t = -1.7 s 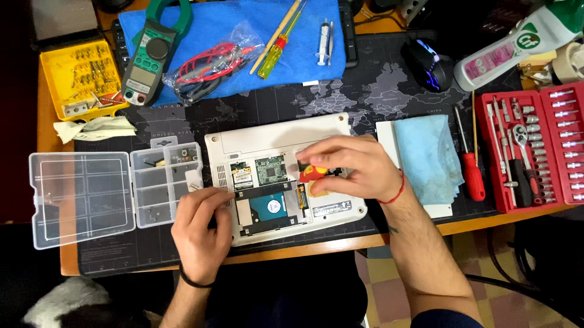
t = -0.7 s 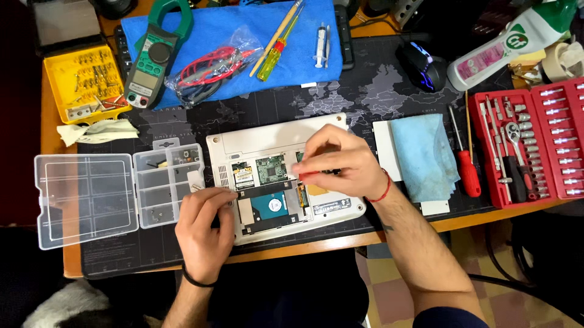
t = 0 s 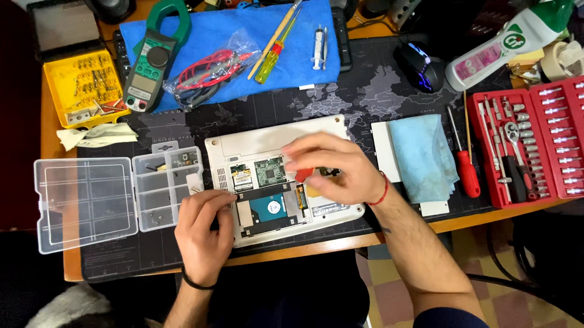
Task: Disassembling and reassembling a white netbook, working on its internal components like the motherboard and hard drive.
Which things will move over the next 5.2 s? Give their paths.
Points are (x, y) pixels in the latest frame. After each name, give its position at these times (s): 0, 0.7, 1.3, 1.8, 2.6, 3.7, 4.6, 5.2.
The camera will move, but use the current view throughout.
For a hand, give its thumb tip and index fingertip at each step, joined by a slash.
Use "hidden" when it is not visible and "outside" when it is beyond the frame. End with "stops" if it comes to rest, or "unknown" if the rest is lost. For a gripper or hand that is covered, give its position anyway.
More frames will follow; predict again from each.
short red screwdriver with yellow cap: (304, 174) (304, 174) (303, 174) (303, 171) (304, 170) (307, 161) (308, 154) (305, 158)
right hand: (307, 175)/(288, 168) (308, 171)/(289, 165) (296, 189)/(292, 166) (302, 171)/(294, 160) (303, 171)/(289, 159) (301, 165)/(298, 146) (308, 151)/(305, 131) (300, 159)/(297, 140)

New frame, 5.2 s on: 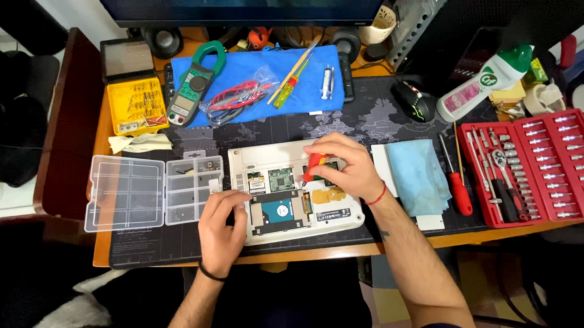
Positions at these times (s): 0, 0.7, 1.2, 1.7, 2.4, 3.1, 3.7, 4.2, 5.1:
short red screwdriver with yellow cap: (312, 167) (312, 166) (314, 161) (315, 156) (311, 159) (302, 167) (295, 170) stops
left hand: (237, 204)/(249, 199) (237, 204)/(249, 199) (248, 201)/(256, 193) (262, 185)/(271, 171) (230, 183)/(243, 172) (227, 196)/(239, 182) (234, 198)/(245, 190) stops
right hand: (309, 168)/(306, 150) (309, 167)/(307, 149) (317, 159)/(317, 143) (317, 156)/(322, 138) (311, 160)/(314, 141) (300, 173)/(303, 153) (295, 179)/(295, 160) (295, 180)/(297, 160) (296, 177)/(300, 162)

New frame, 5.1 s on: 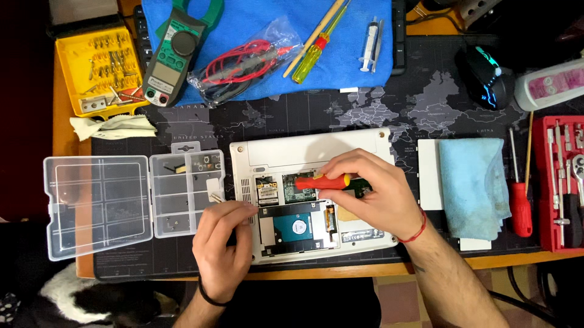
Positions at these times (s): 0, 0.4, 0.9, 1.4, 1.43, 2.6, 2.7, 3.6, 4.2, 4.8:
short red screwdriver with yellow cap: (318, 183) (325, 186) (334, 178) (344, 178) (345, 177) (344, 172) (345, 171) (348, 182) (332, 172) (370, 154)
left hand: (240, 214)/(254, 210) (239, 215)/(255, 210) (239, 214)/(254, 210) (240, 215)/(256, 211) (240, 215)/(256, 211) (245, 214)/(257, 213) (244, 214)/(257, 213) (227, 216)/(242, 211) (223, 218)/(235, 210) (221, 241)/(232, 232)
right hand: (320, 195)/(328, 178) (325, 194)/(327, 175) (335, 185)/(339, 161) (346, 191)/(355, 158) (345, 191)/(353, 159) (347, 181)/(354, 153) (350, 176)/(355, 149) (344, 182)/(342, 161) (336, 192)/(358, 170) (373, 169)/(405, 166)

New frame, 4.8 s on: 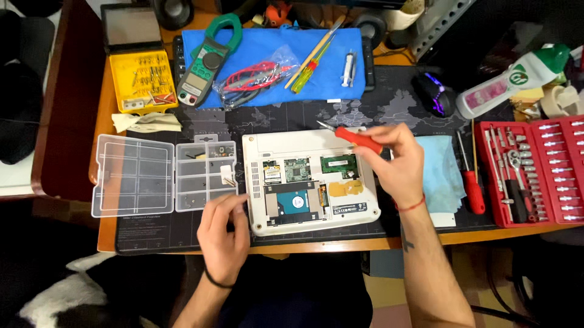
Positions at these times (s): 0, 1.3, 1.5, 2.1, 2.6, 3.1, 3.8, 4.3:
white netbook: (310, 182) (302, 160) (291, 150) (297, 145) (302, 169) (316, 179) (344, 156) (348, 150)
short red screwdriver with yellow cap: (352, 138) (360, 171) (349, 174) (353, 173) (370, 163) (386, 154) (415, 128) (419, 116)
left hand: (236, 206)/(245, 198) (268, 213)/(238, 180) (250, 189)/(221, 155) (269, 186)/(240, 147) (259, 210)/(230, 170) (272, 202)/(269, 171) (288, 202)/(282, 169) (302, 205)/(293, 170)
right hand: (355, 149)/(378, 144) (363, 179)/(363, 164) (356, 180)/(353, 168) (359, 178)/(355, 168) (380, 172)/(376, 162) (400, 159)/(392, 153) (436, 135)/(429, 123) (440, 121)/(429, 109)

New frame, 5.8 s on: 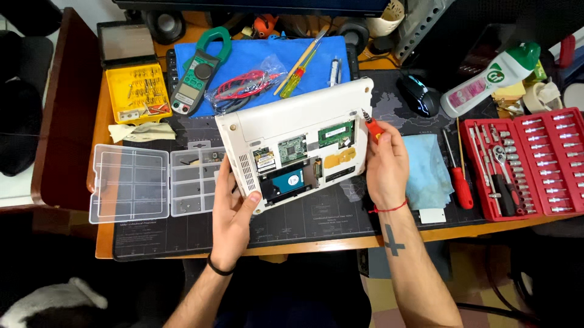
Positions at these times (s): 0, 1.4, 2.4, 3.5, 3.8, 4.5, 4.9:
white netbook: (296, 146) (297, 143) (290, 136) (305, 135) (316, 151) (311, 156) (309, 154)
short red screwdriver with yellow cap: (373, 128) (384, 133) (331, 197) (312, 208) stops
left hand: (258, 192)/(225, 156) (255, 189)/(223, 155) (251, 175)/(218, 142) (254, 167)/(225, 131) (250, 163)/(244, 136) (229, 171)/(239, 142) (226, 165)/(234, 140)
right hand: (388, 133)/(378, 124) (404, 134)/(381, 138) (336, 203)/(333, 193) (357, 145)/(369, 123) (360, 151)/(374, 134) (360, 154)/(363, 141) (361, 157)/(364, 141)

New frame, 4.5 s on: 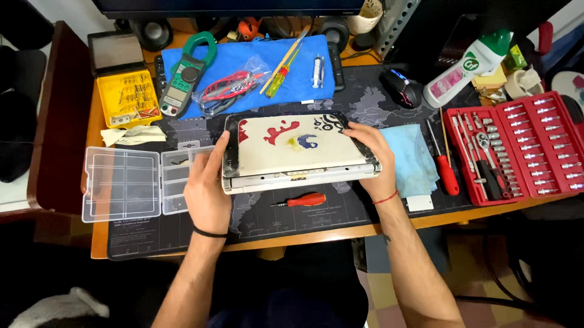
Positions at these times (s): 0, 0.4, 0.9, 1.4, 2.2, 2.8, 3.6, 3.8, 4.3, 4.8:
white netbook: (297, 149) (295, 146) (286, 134) (290, 133) (293, 143) (297, 145) (292, 133) (291, 131) (288, 121) (284, 118)
left hand: (218, 168)/(226, 138) (214, 161)/(222, 137) (230, 164)/(210, 131) (238, 166)/(214, 134) (222, 169)/(218, 136) (219, 163)/(218, 135) (230, 147)/(215, 128) (229, 144)/(213, 127) (245, 146)/(221, 125) (245, 142)/(221, 127)
right hand: (344, 145)/(346, 132) (345, 148)/(346, 132) (352, 144)/(355, 113) (355, 146)/(369, 111) (360, 133)/(349, 116) (345, 163)/(339, 134) (349, 133)/(359, 115) (346, 131)/(356, 113) (335, 137)/(341, 119) (335, 135)/(340, 116)

